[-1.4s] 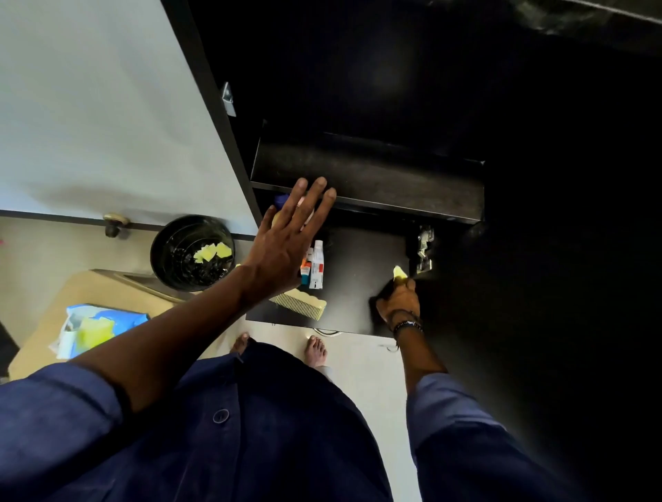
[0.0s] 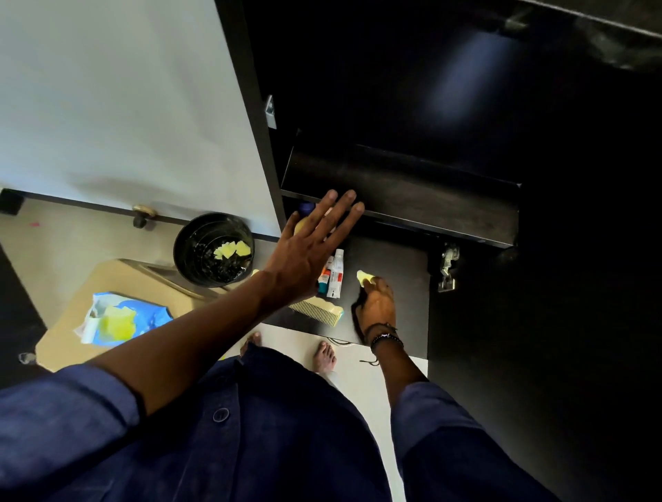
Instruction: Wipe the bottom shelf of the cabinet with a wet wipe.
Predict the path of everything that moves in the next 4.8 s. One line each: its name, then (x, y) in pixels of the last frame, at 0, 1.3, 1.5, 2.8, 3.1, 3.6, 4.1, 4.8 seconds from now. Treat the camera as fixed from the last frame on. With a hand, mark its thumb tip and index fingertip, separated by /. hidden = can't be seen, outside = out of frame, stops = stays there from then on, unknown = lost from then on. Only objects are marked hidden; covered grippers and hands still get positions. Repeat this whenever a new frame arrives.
yellow wet wipe: (364, 277) (419, 255) (391, 256) (408, 304) (356, 329) (416, 328) (371, 297) (424, 242)
right hand: (358, 304)/(357, 283) (400, 276)/(418, 263) (375, 277)/(390, 257) (386, 332)/(401, 314) (349, 377)/(347, 345) (397, 345)/(403, 330) (360, 325)/(363, 302) (396, 259)/(406, 255)

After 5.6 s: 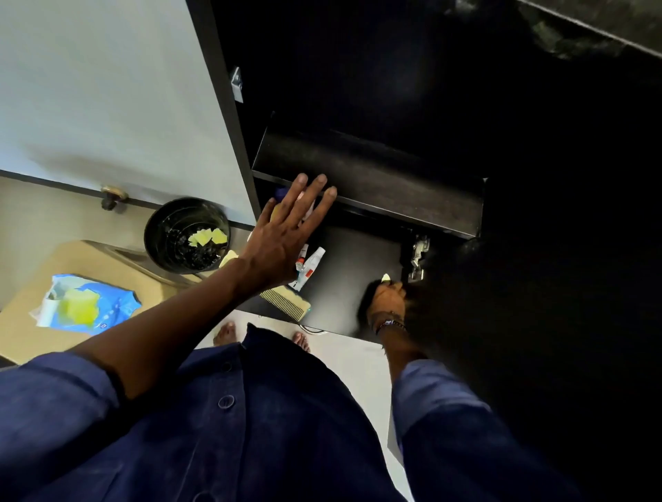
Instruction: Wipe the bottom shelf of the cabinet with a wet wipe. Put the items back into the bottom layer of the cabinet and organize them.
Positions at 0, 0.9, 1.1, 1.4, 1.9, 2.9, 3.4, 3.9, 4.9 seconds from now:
yellow wet wipe: (386, 278) (366, 179) (374, 162) (368, 165) stops
blue bottle: (280, 194) (280, 194) (280, 194) hidden hidden hidden hidden (396, 240) (386, 239)
pink cosmetic tube: hidden hidden (294, 200) (294, 200) (306, 206) (401, 233) (406, 239) (410, 245) (414, 239)
left hand: (298, 254)/(327, 189) (281, 259)/(310, 196) (285, 256)/(295, 206) (280, 232)/(282, 205) (293, 221)/(297, 208) (365, 220)/(363, 221) (393, 242)/(391, 244) (390, 240)/(391, 232) (264, 248)/(274, 211)
right hand: (380, 299)/(390, 281) (377, 204)/(371, 185) (379, 181)/(382, 152) (320, 243)/(319, 224) (307, 218)/(310, 212) (406, 231)/(408, 236) unknown

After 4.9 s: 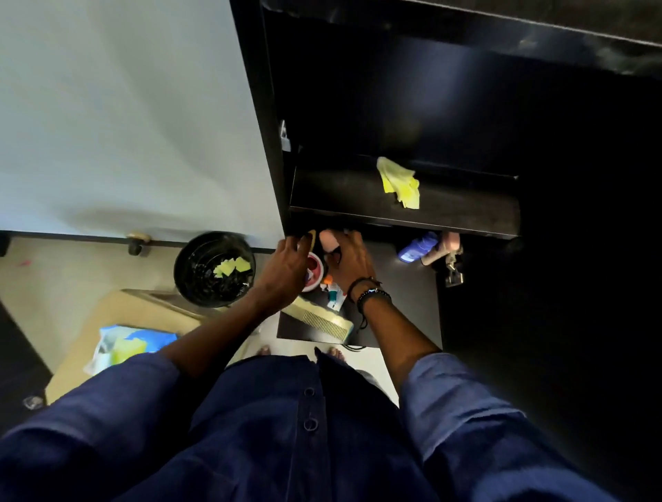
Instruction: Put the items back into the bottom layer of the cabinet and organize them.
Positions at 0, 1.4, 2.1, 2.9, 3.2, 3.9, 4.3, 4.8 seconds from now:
pale yellow oval bottle: (311, 239) (355, 235) (427, 269) (421, 266) stops
peach oval bottle: (329, 240) (435, 274) (439, 271) stops
cream comb: (316, 316) (316, 316) (316, 316) (316, 316) (316, 316) (300, 310) (339, 326) (418, 325)
left hand: (304, 276)/(307, 238) (369, 248)/(349, 237) (420, 271)/(422, 254) (350, 294)/(338, 268) (284, 307)/(254, 276) (276, 300)/(266, 287) (309, 309)/(306, 301) (413, 337)/(405, 324)
right hand: (330, 255)/(329, 233) (447, 282)/(448, 266) (456, 281)/(449, 262) (368, 321)/(374, 300) (320, 330)/(329, 303) (327, 334)/(332, 309) (361, 343)/(364, 332) (426, 359)/(429, 355)

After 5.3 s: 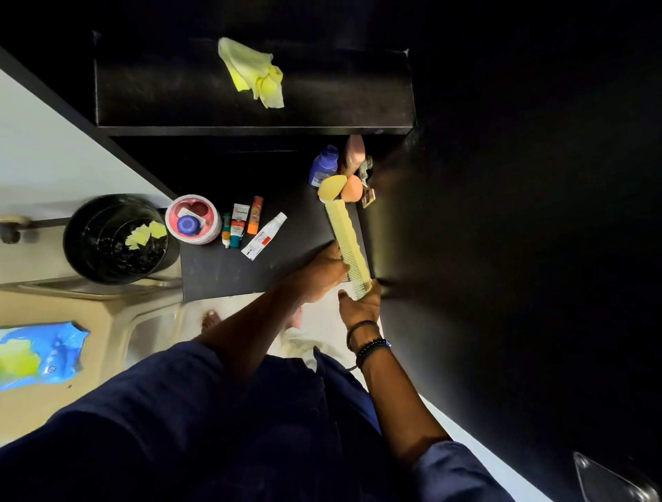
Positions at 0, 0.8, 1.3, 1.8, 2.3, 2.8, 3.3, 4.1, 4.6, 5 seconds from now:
round pink and white jar: (192, 219) (192, 219) (217, 199) (297, 166) stops
white tube with red mark: (264, 236) (264, 236) (264, 236) (264, 236) (264, 236) (269, 238) (286, 241) (355, 229) (362, 240) (362, 240)
white tube with teal cap: (238, 225) (238, 225) (238, 225) (245, 223) (251, 222) (255, 221) (285, 253) (351, 232) stops
small green tube: (225, 230) hidden hidden hidden hidden (242, 218) (279, 229) (335, 231) (314, 227) (323, 222)
small orange tube: (254, 215) (254, 215) (254, 215) (254, 215) (260, 215) (265, 214) (291, 197) (291, 197) (296, 198) (314, 240)
left hand: (345, 268)/(350, 250) (235, 249)/(221, 191) (226, 224)/(226, 173) (290, 178)/(290, 157) (275, 198)/(251, 174) (262, 226)/(249, 214) (284, 236)/(289, 227) (325, 222)/(325, 218) (306, 188)/(291, 204) (326, 237)/(312, 246)
right hand: (338, 292)/(365, 282) (274, 262)/(294, 238) (264, 259)/(280, 238) (293, 261)/(308, 239) (281, 261)/(297, 244) (263, 250)/(273, 232) (286, 248)/(282, 231) (342, 257)/(353, 231) (314, 273)/(307, 241) (325, 266)/(333, 242)

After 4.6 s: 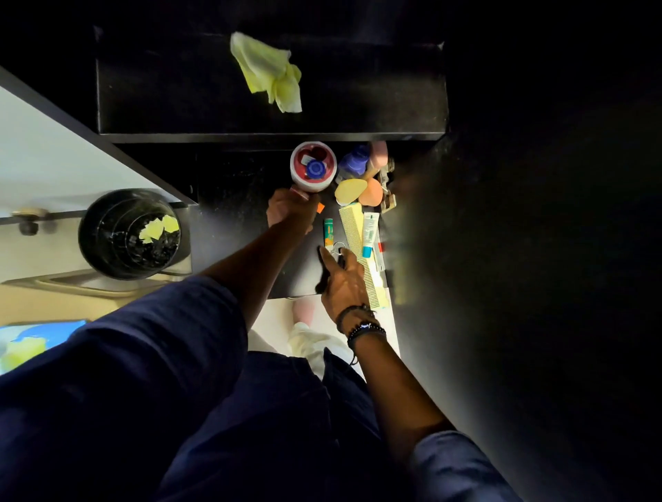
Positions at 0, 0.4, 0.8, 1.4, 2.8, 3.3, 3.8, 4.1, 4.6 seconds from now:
yellow wet wipe: (268, 71) (268, 71) (268, 71) (268, 71) (286, 268) (214, 280) (214, 267) (277, 235) (193, 292)
small green tube: (329, 233) (339, 226) (351, 213) stops
small orange tube: (310, 201) (328, 245) (361, 228) (349, 238) stops
left hand: (322, 191)/(305, 207) (342, 243)/(326, 251) (351, 238)/(347, 235) (301, 255)/(311, 238) (184, 291)/(179, 275) (167, 297)/(173, 279) (173, 306)/(187, 294) (179, 311)/(183, 300) (180, 316)/(193, 297)
right hand: (328, 281)/(322, 247) (340, 274)/(348, 248) (354, 278)/(360, 247) (330, 280)/(340, 246) (282, 281)/(282, 268) (232, 309)/(212, 291) (217, 291)/(206, 276) (275, 242)/(276, 238) (210, 305)/(200, 296)

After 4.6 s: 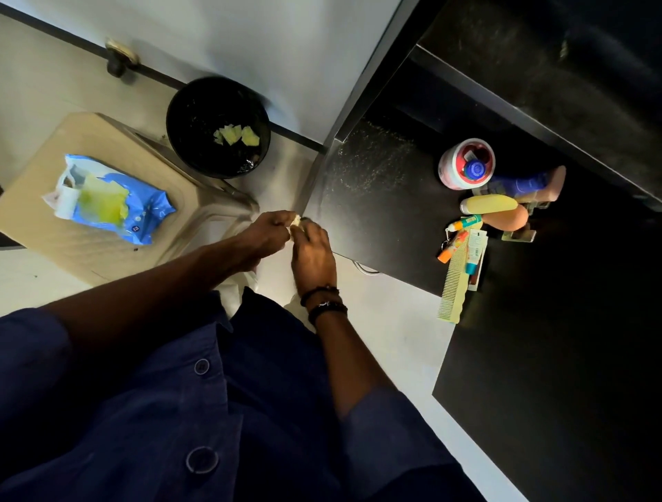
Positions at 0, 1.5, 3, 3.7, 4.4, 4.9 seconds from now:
yellow wet wipe: (296, 221) (411, 206) (380, 181) (362, 140) (337, 149) (413, 192)
left hand: (286, 240)/(303, 228) (290, 233)/(299, 220) (291, 225)/(298, 213) (289, 232)/(294, 218) (290, 230)/(299, 217) (307, 213)/(314, 185)
right hand: (313, 243)/(304, 230) (397, 237)/(418, 210) (389, 202)/(385, 189) (353, 167)/(356, 132) (320, 177)/(326, 146) (382, 209)/(404, 194)

